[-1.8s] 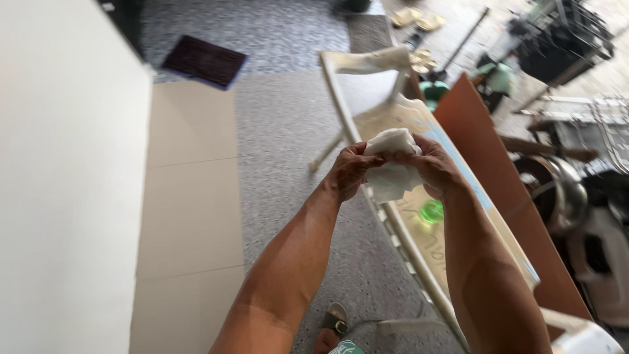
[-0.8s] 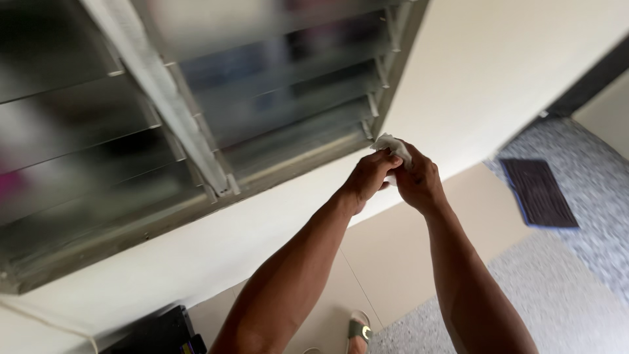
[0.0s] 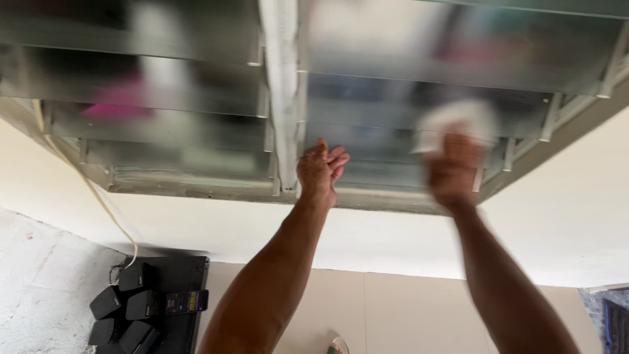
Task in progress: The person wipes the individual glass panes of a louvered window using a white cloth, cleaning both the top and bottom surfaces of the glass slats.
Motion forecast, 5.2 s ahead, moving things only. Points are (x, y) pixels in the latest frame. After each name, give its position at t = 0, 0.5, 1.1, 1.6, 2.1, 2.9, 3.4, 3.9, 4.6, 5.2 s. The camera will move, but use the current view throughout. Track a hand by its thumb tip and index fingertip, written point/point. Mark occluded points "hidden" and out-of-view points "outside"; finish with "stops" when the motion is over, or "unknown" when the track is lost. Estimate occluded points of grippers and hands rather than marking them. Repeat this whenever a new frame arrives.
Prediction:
white cloth: (456, 122) (439, 120) (406, 124) (385, 73) (421, 80) (413, 112) (508, 33) (608, 42) (527, 31) (541, 19)
left hand: (322, 141)/(330, 146) (326, 141)/(338, 148) (347, 138)/(343, 129) (332, 99)/(335, 87) (338, 109)/(339, 95) (387, 113)/(389, 85) (340, 76)/(349, 41) (337, 49)/(327, 68) (332, 50)/(318, 67) (335, 47)/(333, 60)
right hand: (426, 157)/(442, 130) (410, 146)/(411, 139) (414, 147)/(413, 135) (353, 121)/(358, 86) (375, 118)/(395, 87) (436, 102)/(427, 85) (458, 62)/(478, 24) (604, 45)/(622, 12) (495, 60)/(539, 26) (509, 48)/(542, 5)

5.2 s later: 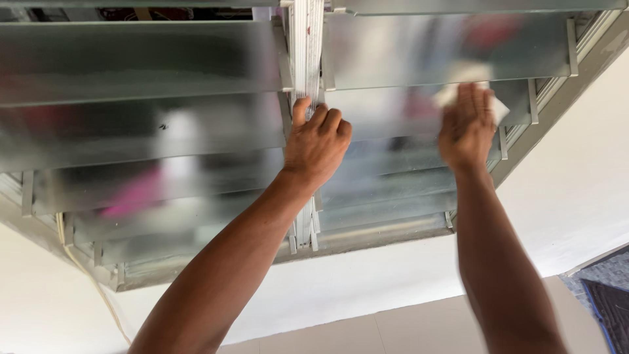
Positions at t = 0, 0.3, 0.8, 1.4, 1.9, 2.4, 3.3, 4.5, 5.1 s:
white cloth: (470, 89) (363, 115) (405, 56) (373, 44) (469, 39) (492, 50) outside (449, 6) outside
left hand: (332, 128)/(332, 137) (341, 148)/(336, 142) (339, 88)/(337, 99) (339, 84)/(336, 99) (329, 81)/(329, 98) (338, 84)/(337, 98) (354, 19)/(356, 27) (362, 28)/(357, 29) outside
right hand: (455, 109)/(468, 81) (383, 135)/(362, 121) (380, 89)/(378, 66) (371, 81)/(368, 49) (438, 55)/(449, 37) (476, 73)/(475, 56) outside (487, 30)/(478, 5) outside

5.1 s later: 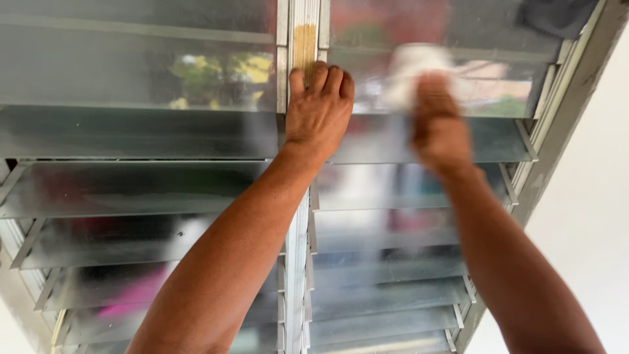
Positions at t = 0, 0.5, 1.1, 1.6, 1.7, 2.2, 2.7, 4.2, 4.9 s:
white cloth: (421, 73) (533, 29) (512, 89) (435, 130) (463, 129) (346, 132) (344, 160) (409, 215) (461, 195)
set of glass louver slats: (398, 228) (398, 228) (398, 228) (404, 222) (402, 224) (397, 223) (397, 223) (387, 214) (404, 220)
left hand: (333, 102)/(339, 79) (362, 115)/(372, 40) (380, 161)/(376, 136) (364, 160)/(362, 168) (358, 160)/(361, 165) (321, 144)/(326, 143) (308, 212)/(309, 193) (351, 253)/(356, 228) (379, 221)/(374, 194)
right hand: (461, 116)/(459, 89) (508, 71)/(520, 40) (514, 124)/(507, 106) (446, 147)/(446, 126) (441, 153)/(449, 130) (350, 169)/(337, 151) (332, 190)/(329, 169) (417, 241)/(413, 224) (460, 208)/(474, 189)

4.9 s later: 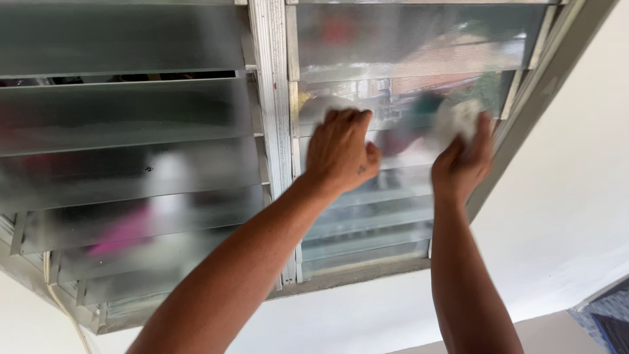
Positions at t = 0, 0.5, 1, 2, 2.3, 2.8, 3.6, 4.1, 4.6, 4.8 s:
white cloth: (458, 121) (493, 98) (482, 98) (503, 116) (465, 185) (459, 191) (395, 174) (446, 173) (430, 173) (485, 156)
set of glass louver slats: (393, 149) (395, 146) (396, 148) (409, 146) stops
left hand: (366, 151)/(363, 121) (332, 144)/(346, 110) (334, 145)/(341, 115) (414, 177)/(430, 158) (408, 183)/(422, 167) (400, 191)/(414, 177) (354, 205)/(352, 201) (349, 208)/(353, 197) (358, 206)/(365, 190) (379, 204)/(397, 186)
right hand: (455, 136)/(473, 114) (456, 117)/(462, 90) (462, 102)/(479, 79) (489, 141)/(493, 122) (459, 195)/(461, 185) (452, 203)/(453, 189) (382, 196)/(384, 192) (430, 191)/(430, 182) (430, 191)/(429, 187) (466, 176)/(466, 172)

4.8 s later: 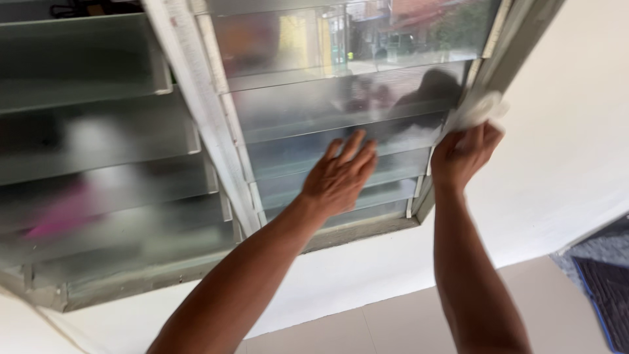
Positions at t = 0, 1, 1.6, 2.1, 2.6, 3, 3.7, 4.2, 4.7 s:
white cloth: (479, 111) (506, 82) (464, 118) (459, 135) (424, 186) (418, 199) (333, 222) (332, 220) (275, 232)
left hand: (349, 174)/(372, 151) (401, 151)/(421, 131) (379, 172)/(401, 146) (367, 186)/(390, 165) (359, 194)/(377, 174) (336, 218)/(356, 195) (312, 246)/(323, 222) (273, 265)/(279, 245) (219, 275)/(219, 258)
right hand: (454, 137)/(455, 132) (478, 124)/(478, 114) (448, 146)/(449, 134) (448, 161)/(444, 157) (411, 200)/(410, 199) (397, 210)/(397, 214) (332, 236)/(335, 231) (325, 232)/(338, 222) (271, 237)/(273, 234)

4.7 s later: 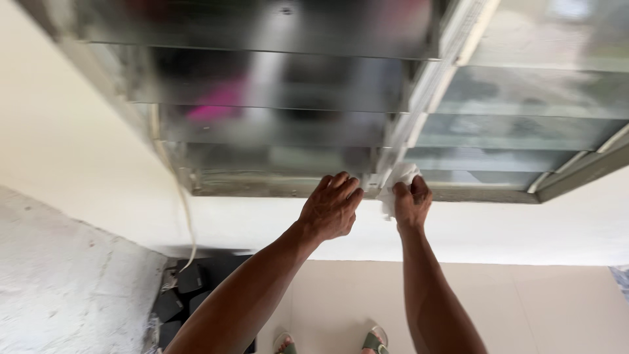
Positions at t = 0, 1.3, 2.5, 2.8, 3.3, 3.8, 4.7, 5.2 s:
white cloth: (400, 184) (358, 138) (331, 155) (374, 185) (349, 153) (253, 157) (360, 137) (279, 139)
left hand: (350, 209)/(352, 194) (260, 168)/(254, 152) (260, 162)/(271, 137) (267, 158)/(272, 138) (262, 166)/(270, 145) (220, 170)/(217, 142) (251, 173)/(253, 149) (232, 176)/(232, 143)
right hand: (395, 187)/(397, 184) (344, 160)/(343, 142) (332, 173)/(321, 167) (373, 183)/(374, 168) (374, 162)/(361, 156) (267, 151)/(259, 152) (343, 154)/(356, 143) (274, 162)/(268, 137)

